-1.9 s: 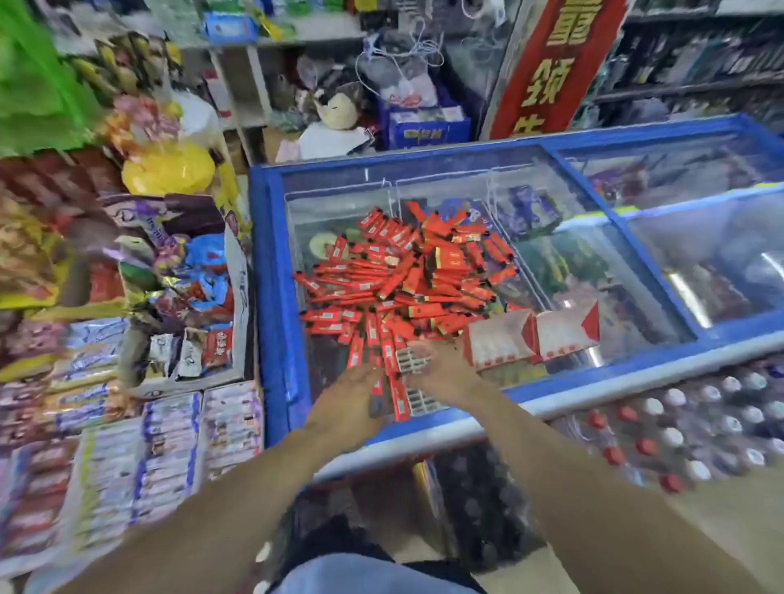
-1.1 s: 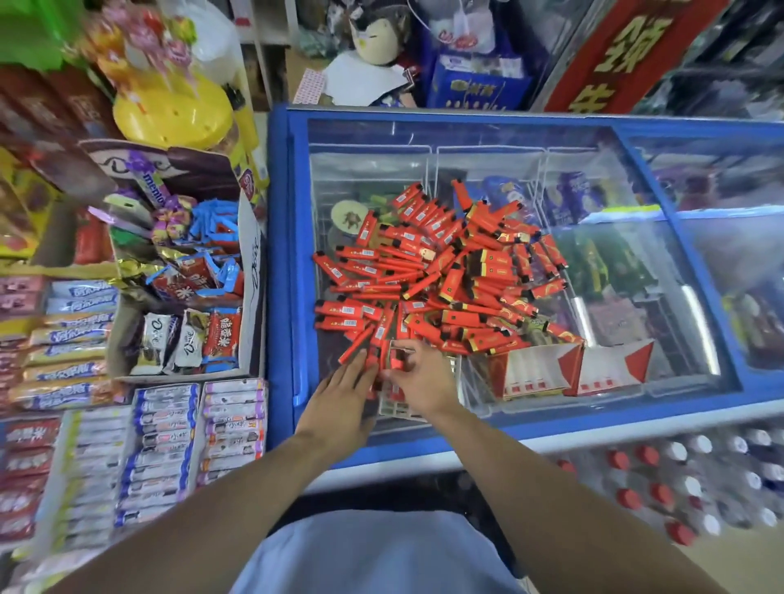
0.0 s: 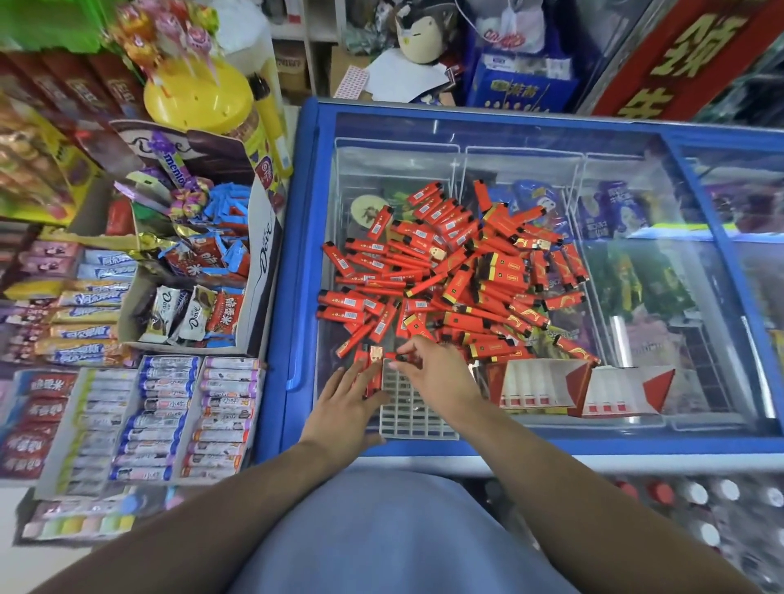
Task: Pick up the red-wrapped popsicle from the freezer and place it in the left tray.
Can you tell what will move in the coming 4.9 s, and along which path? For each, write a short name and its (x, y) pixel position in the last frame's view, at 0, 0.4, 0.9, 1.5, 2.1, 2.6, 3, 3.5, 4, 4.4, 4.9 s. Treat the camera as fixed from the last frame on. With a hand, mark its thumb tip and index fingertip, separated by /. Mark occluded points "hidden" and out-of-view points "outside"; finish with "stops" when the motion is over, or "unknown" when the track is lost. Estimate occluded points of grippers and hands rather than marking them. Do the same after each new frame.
red and white display box: (537, 385) (537, 385) (537, 385) (539, 390) (501, 399) (490, 394) (497, 391) (488, 384) stops
red and white display box: (626, 391) (626, 391) (626, 391) (626, 391) (626, 391) (626, 391) (617, 395) (581, 395) stops
red stick-shaped item: hidden (419, 335) (421, 335) (542, 357) (518, 377) (495, 384) (615, 380) (571, 365) (566, 362) (562, 356) (564, 351)
left hand: (388, 432)/(391, 387) (382, 432)/(387, 387) (371, 401)/(371, 359) (447, 404)/(453, 342) (486, 367)/(496, 363) (471, 399)/(477, 362) (476, 399)/(472, 360) (465, 392)/(458, 351) (466, 394)/(461, 353) (465, 393)/(459, 353) (463, 397)/(457, 348)
right hand: (391, 360)/(402, 350) (390, 361)/(401, 354) (434, 338)/(432, 331) (519, 366)/(530, 362) (511, 377)/(512, 372) (493, 390)/(490, 379) (614, 388)/(614, 374) (569, 369)/(570, 357) (566, 366)/(573, 355) (565, 363)/(574, 359) (582, 366)/(570, 358)

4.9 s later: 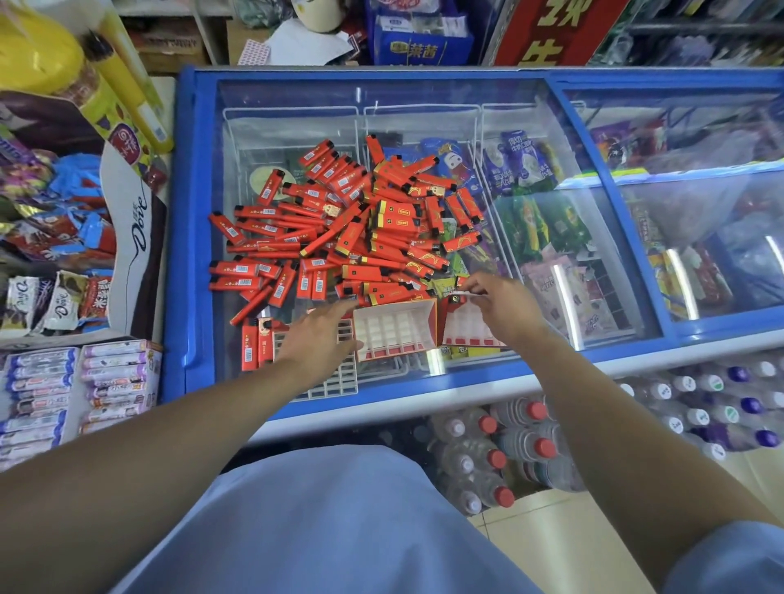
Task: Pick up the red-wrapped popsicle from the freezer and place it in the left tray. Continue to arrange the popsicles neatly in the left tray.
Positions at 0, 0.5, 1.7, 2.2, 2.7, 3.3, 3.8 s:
red stick-shaped item: (458, 285) hidden (453, 304) stops
red stick-shaped item: (394, 295) (390, 292) (468, 302) hidden hidden (468, 301) (468, 301)
red stick-shaped item: hidden hidden hidden (410, 299) (386, 296) (489, 300) (487, 299)
left hand: (364, 343)/(354, 298) (330, 397)/(331, 324) (346, 395)/(336, 319) (335, 385)/(336, 322) (321, 396)/(323, 345) (351, 394)/(348, 328) (350, 395)/(349, 328)
right hand: (476, 297)/(464, 292) (399, 299)/(400, 281) (472, 305)/(472, 294) (442, 279)/(430, 271) (393, 298)/(403, 286) (495, 306)/(488, 299) (488, 307)/(484, 298)

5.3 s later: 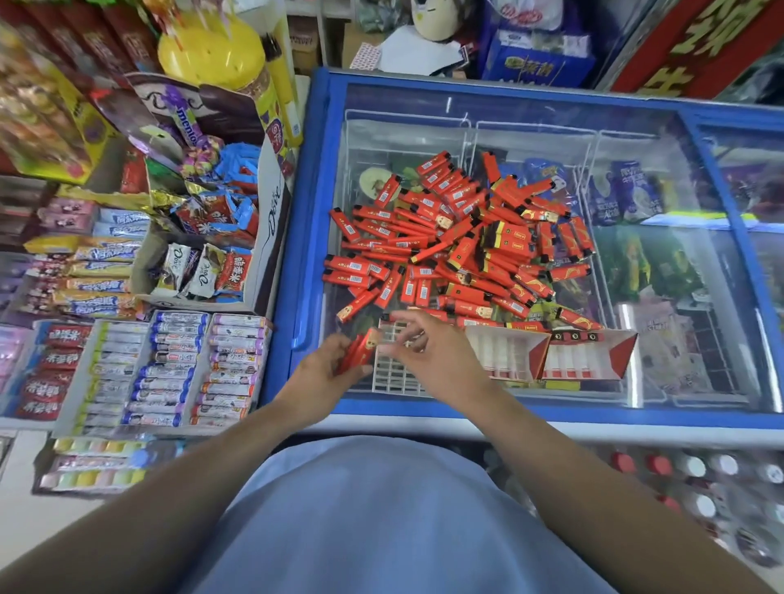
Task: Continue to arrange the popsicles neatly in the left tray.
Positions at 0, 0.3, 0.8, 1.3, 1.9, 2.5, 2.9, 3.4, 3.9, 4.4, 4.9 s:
red stick-shaped item: (365, 348) (396, 361) (410, 355) (410, 312) (405, 320) hidden hidden hidden hidden hidden hidden
red stick-shaped item: (350, 354) (375, 354) (375, 341) (374, 332) (389, 331) (424, 313) (426, 314) (425, 313) (429, 314) hidden hidden
left hand: (368, 368)/(357, 361) (391, 367)/(377, 366) (385, 332)/(383, 338) (383, 342)/(377, 342) (395, 350)/(391, 344) (409, 382)/(404, 310) (404, 388)/(401, 313) (402, 385)/(401, 311) (410, 381)/(405, 306) (451, 325)/(447, 268) (462, 321)/(455, 269)
right hand: (381, 344)/(386, 319) (405, 346)/(415, 346) (407, 373)/(408, 364) (410, 316)/(410, 308) (414, 327)/(401, 313) (426, 323)/(427, 313) (423, 317)/(424, 307) (423, 316)/(423, 305) (442, 323)/(426, 301) (515, 284)/(525, 208) (492, 282)/(499, 226)

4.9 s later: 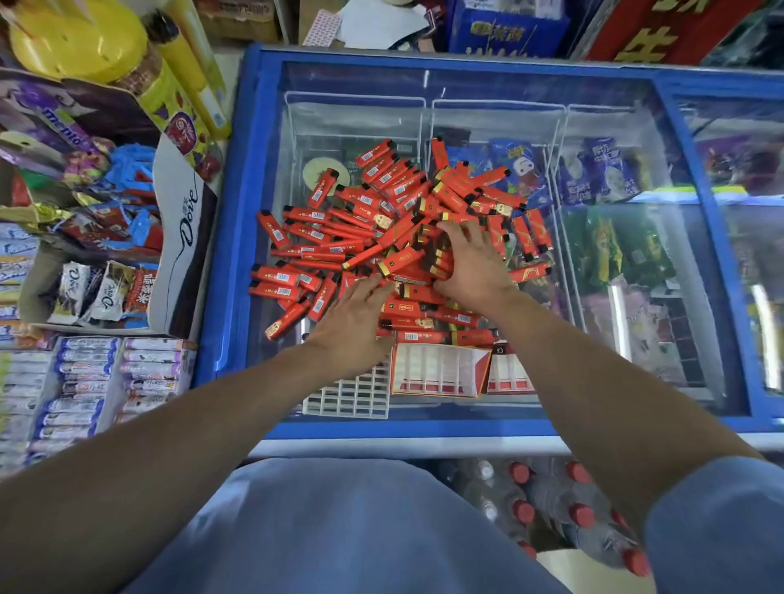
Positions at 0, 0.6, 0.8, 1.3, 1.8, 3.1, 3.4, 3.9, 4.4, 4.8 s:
bunch of red stick-shaped items: (453, 251) (495, 244) (458, 265) (393, 321) (405, 340) (433, 392) (432, 393) (432, 396) (421, 396) (428, 397)
red stick-shaped item: hidden hidden hidden hidden (477, 311) (554, 345) (554, 347) (557, 351) stops
red stick-shaped item: hidden hidden hidden hidden hidden hidden hidden hidden (576, 383) (582, 347)
left hand: (395, 337)/(389, 278) (402, 301)/(401, 262) (437, 269)/(414, 247) (401, 286)/(411, 299) (424, 302)/(423, 316) (458, 361)/(459, 360) (461, 361)/(454, 356) (469, 363)/(448, 357) (444, 376)/(440, 371) (452, 381)/(450, 366)
right hand: (435, 288)/(442, 225) (483, 218)/(483, 218) (443, 239)/(437, 248) (394, 335)/(383, 305) (476, 323)/(478, 297) (567, 345)/(554, 343) (562, 355)/(550, 349) (516, 344)/(530, 358) (565, 383)/(580, 391) (582, 350)/(583, 329)

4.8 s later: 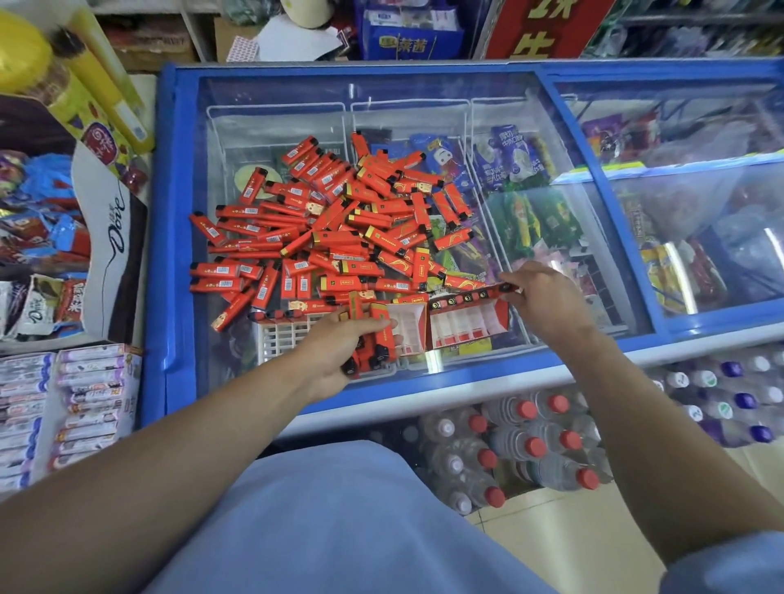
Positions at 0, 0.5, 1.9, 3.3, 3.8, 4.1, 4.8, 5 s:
bunch of red stick-shaped items: (369, 342) (367, 342) (366, 345) (372, 347) (369, 348) (367, 350) (348, 368) (348, 369)
red stick-shaped item: hidden hidden hidden hidden hidden (386, 341) (446, 312) (441, 311)
left hand: (390, 326)/(389, 318) (389, 327)/(391, 322) (392, 333)/(385, 325) (399, 330)/(399, 324) (394, 334)/(395, 331) (387, 333)/(392, 329) (371, 342)/(374, 341) (369, 341)/(372, 340)
right hand: (505, 292)/(504, 275) (500, 294)/(499, 278) (508, 296)/(504, 289) (499, 294)/(498, 286) (497, 292)/(497, 275) (430, 329)/(429, 295) (453, 320)/(451, 306) (446, 318)/(443, 304)

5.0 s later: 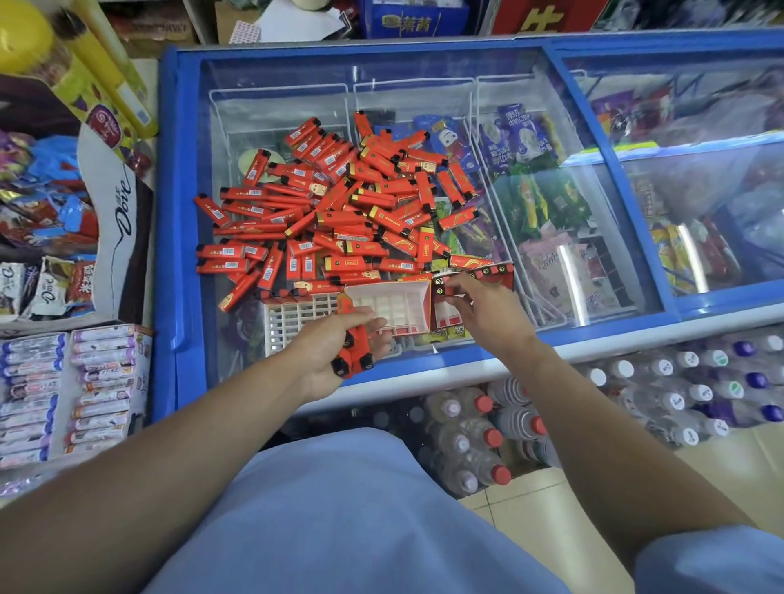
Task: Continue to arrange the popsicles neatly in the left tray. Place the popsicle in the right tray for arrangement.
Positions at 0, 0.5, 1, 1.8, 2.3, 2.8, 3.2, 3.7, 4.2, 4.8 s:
bunch of red stick-shaped items: (353, 345) (361, 338) (359, 340) (365, 332) (371, 334) (382, 335) hidden hidden hidden hidden
red stick-shaped item: hidden (372, 340) (385, 345) (462, 285) (460, 286) (458, 288) (458, 288) (458, 288) (458, 288) hidden
red stick-shaped item: hidden hidden hidden hidden (380, 319) (402, 314) (488, 288) (475, 284) (475, 284) hidden
red stick-shaped item: hidden hidden hidden hidden (363, 348) (374, 348) (374, 339) (390, 332) (489, 307) (488, 280)
left hand: (374, 318)/(377, 317) (373, 311)/(383, 312) (373, 317)/(382, 319) (381, 313)/(388, 316) (389, 316)/(396, 315) (396, 312)/(401, 315) (372, 321)/(384, 313) (391, 310)/(389, 305) (449, 325)/(452, 269) (423, 343)/(455, 285)
right hand: (450, 296)/(448, 283) (444, 294)/(452, 286) (391, 350)/(388, 332) (465, 281)/(465, 289) (419, 296)/(429, 311) (400, 330)/(412, 335) (485, 296)/(490, 290) (480, 290)/(483, 289) (499, 312)/(507, 314) (495, 291)/(491, 280)

